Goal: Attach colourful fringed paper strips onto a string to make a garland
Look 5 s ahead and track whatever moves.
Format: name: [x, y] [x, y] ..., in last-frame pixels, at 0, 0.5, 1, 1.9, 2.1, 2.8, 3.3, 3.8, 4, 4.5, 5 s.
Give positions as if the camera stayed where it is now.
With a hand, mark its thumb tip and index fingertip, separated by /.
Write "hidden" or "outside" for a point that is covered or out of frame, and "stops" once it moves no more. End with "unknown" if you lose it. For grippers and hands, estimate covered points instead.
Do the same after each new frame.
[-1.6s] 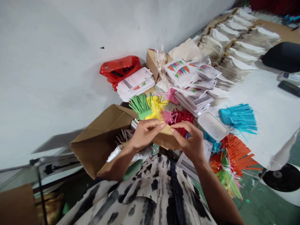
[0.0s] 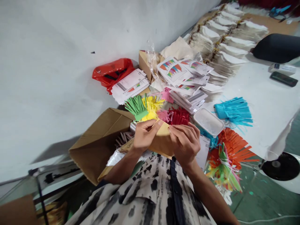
tan sticker backing sheet: [162, 139] [172, 138] [184, 144] [186, 144] [186, 143] [185, 143] [183, 125] [189, 122] stops
printed white garland package: [202, 153] [202, 153] [202, 153] [202, 153] [202, 153] [197, 151] [203, 154] [202, 153] [205, 155] [205, 149] [211, 148]
left hand: [164, 122]/[153, 134] [172, 122]/[173, 123] [193, 145]/[197, 137] [192, 146]/[195, 137] [192, 146]/[195, 137] [191, 144]/[196, 137] [188, 116]/[186, 114] [206, 135]/[199, 132] [206, 137]/[201, 135] [201, 122]/[196, 123] [202, 130]/[199, 129]
right hand: [173, 131]/[169, 129] [198, 145]/[198, 145] [207, 142]/[206, 142] [202, 138]/[200, 139] [201, 138]/[200, 138] [205, 151]/[207, 153] [214, 156]/[209, 155] [216, 152]/[209, 150] [221, 146]/[214, 151] unknown

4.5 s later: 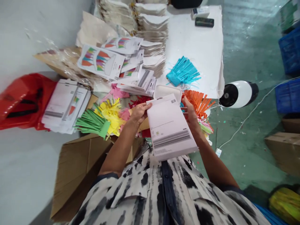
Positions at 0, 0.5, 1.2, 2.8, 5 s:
printed white garland package: [170, 126] [167, 127] [167, 137] [156, 125] [166, 116]
left hand: [155, 104]/[154, 105] [154, 114]/[155, 113] [162, 129]/[162, 128] [147, 120]/[151, 124] [183, 124]/[181, 114]

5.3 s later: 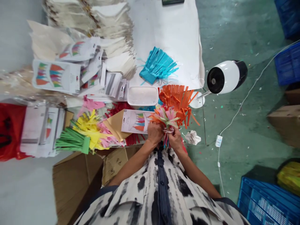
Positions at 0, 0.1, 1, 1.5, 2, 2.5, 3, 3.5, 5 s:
printed white garland package: [141, 122] [141, 122] [144, 120] [142, 124] [151, 130] [147, 129] [155, 132] [152, 127] [154, 133]
multicoloured tassel garland bundle: [166, 122] [166, 122] [159, 137] [155, 143] hidden hidden hidden hidden hidden
left hand: [161, 126]/[161, 125] [160, 127]/[160, 124] [143, 129]/[138, 125] [142, 126]/[144, 123] [148, 134]/[150, 129] [144, 132]/[147, 127] [151, 136]/[154, 131] [149, 133]/[153, 127] [151, 134]/[147, 128]
right hand: [168, 131]/[167, 124] [168, 133]/[166, 125] [164, 135]/[158, 128] [156, 141]/[152, 137] unknown

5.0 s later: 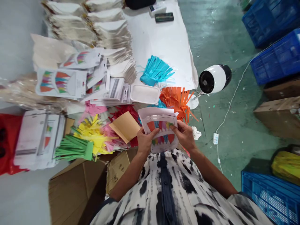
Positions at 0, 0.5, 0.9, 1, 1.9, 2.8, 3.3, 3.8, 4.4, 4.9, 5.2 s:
printed white garland package: [160, 129] [160, 134] [161, 133] [161, 133] [163, 136] [165, 138] [166, 137] [165, 137] [163, 136] stops
left hand: [158, 129]/[153, 126] [147, 123]/[151, 122] [151, 124]/[142, 115] [151, 124]/[143, 115] [150, 115]/[150, 112] [154, 118]/[153, 114] [154, 116]/[154, 115] [154, 115]/[153, 117] [159, 124]/[160, 116] [158, 121]/[157, 118] [156, 123]/[156, 121]
right hand: [171, 126]/[169, 123] [171, 126]/[176, 112] [173, 127]/[175, 113] [174, 127]/[175, 113] [177, 116]/[179, 117] [182, 118]/[180, 117] [183, 118]/[181, 117] [181, 119]/[179, 118] [174, 124]/[172, 116] [170, 125]/[173, 116] [169, 125]/[169, 116]

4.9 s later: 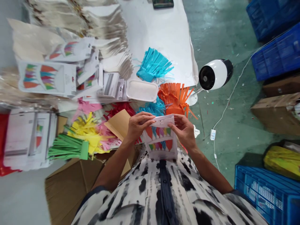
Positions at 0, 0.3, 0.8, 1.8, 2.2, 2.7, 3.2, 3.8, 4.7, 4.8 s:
tan sticker backing sheet: [119, 124] [119, 124] [119, 124] [119, 124] [119, 124] [124, 126] [120, 132] [126, 123] [205, 115] [210, 116]
printed white garland package: [160, 137] [158, 137] [157, 138] [160, 138] [162, 137] [165, 123] [163, 134] stops
left hand: [155, 121]/[155, 118] [153, 123]/[153, 121] [159, 122]/[163, 114] [155, 125]/[156, 120] [152, 119]/[155, 115] [119, 122]/[117, 117] [106, 128]/[106, 127] [108, 135]/[111, 121] unknown
right hand: [169, 125]/[172, 116] [167, 125]/[168, 116] [163, 127]/[163, 116] [168, 125]/[169, 112] [161, 119]/[166, 114] [165, 106]/[167, 98] [136, 130]/[133, 129] [148, 137]/[140, 131] [235, 138]/[233, 131] [241, 142]/[236, 133]

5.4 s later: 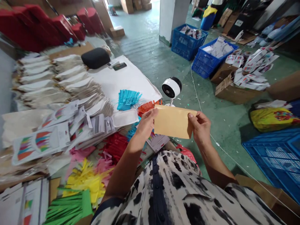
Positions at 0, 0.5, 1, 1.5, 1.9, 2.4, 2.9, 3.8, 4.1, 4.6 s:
tan sticker backing sheet: [174, 122] [163, 128] [160, 128] [160, 127] [160, 131] [115, 141] stops
printed white garland package: [157, 141] [157, 141] [157, 141] [157, 141] [157, 141] [157, 141] [153, 132] stops
left hand: [157, 109]/[163, 111] [164, 122]/[165, 119] [159, 119]/[161, 119] [160, 119]/[159, 123] [147, 122]/[148, 123] [98, 144]/[92, 145] [147, 126]/[139, 122] [147, 123]/[145, 120] stops
right hand: [188, 115]/[189, 117] [170, 122]/[166, 118] [166, 122]/[163, 122] [167, 121]/[163, 120] [168, 121]/[166, 120] [157, 119]/[157, 118] [149, 121]/[150, 121] [150, 119]/[151, 120] [148, 119]/[149, 120] [148, 111]/[149, 113]

